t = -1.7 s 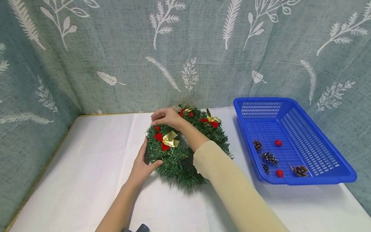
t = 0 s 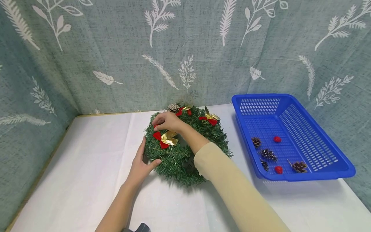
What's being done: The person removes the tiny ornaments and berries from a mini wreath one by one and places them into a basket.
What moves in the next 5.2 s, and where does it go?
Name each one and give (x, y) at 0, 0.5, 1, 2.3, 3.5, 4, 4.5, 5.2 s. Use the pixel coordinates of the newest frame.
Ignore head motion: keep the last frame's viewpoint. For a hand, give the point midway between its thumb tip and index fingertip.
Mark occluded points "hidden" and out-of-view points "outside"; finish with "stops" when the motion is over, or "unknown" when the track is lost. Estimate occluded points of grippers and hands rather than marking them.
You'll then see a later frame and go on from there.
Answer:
small red berry: (155, 126) hidden hidden (162, 116) (205, 96) (233, 93) (249, 106) (249, 124)
right hand: (149, 128) (147, 124) (147, 125) (157, 117) (199, 97) (225, 93) (241, 107) (243, 120)

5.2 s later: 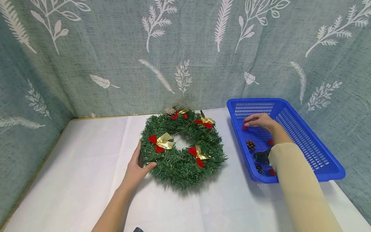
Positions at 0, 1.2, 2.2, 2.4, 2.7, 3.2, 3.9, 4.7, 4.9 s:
right hand: (238, 123) (229, 96) (204, 95) (198, 97) (193, 100) (187, 104) (182, 114) stops

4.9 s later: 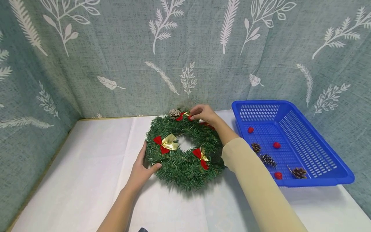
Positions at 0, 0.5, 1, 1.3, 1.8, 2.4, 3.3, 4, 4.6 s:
small red berry: (190, 118) (190, 118) (190, 117) (190, 118) (192, 114) (194, 109) (205, 102) (216, 105) (231, 109)
right hand: (186, 115) (185, 118) (185, 119) (185, 119) (187, 114) (190, 109) (200, 102) (210, 105) (224, 109)

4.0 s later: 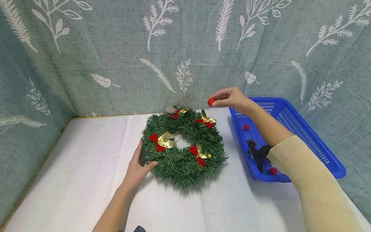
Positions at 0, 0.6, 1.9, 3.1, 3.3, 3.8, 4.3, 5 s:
small red berry: (211, 102) (225, 106) (264, 128) (276, 156) stops
right hand: (206, 102) (219, 107) (257, 128) (254, 136) (257, 131) (260, 125) (259, 119) (240, 110)

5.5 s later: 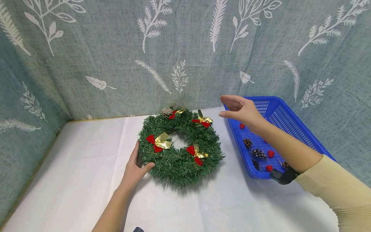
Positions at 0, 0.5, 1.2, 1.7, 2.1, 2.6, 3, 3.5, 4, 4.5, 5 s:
white-tipped pine cone: (167, 111) (167, 111) (167, 111) (167, 111) (167, 111) (167, 111) (168, 112) (168, 112) (167, 110) (169, 107) (173, 105)
right hand: (215, 105) (195, 99) (172, 91) (159, 95) (159, 99) (160, 106) (161, 112) (160, 113) (159, 110) (161, 108) (165, 106)

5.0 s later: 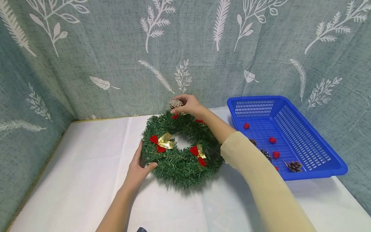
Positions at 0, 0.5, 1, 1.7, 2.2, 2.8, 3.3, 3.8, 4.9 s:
white-tipped pine cone: (176, 104) (180, 103) (185, 103) (196, 105) (215, 107) (245, 120) (267, 131) (274, 129) (261, 139)
right hand: (168, 105) (172, 104) (176, 104) (187, 106) (204, 108) (233, 120) (255, 130) (263, 128) (260, 136)

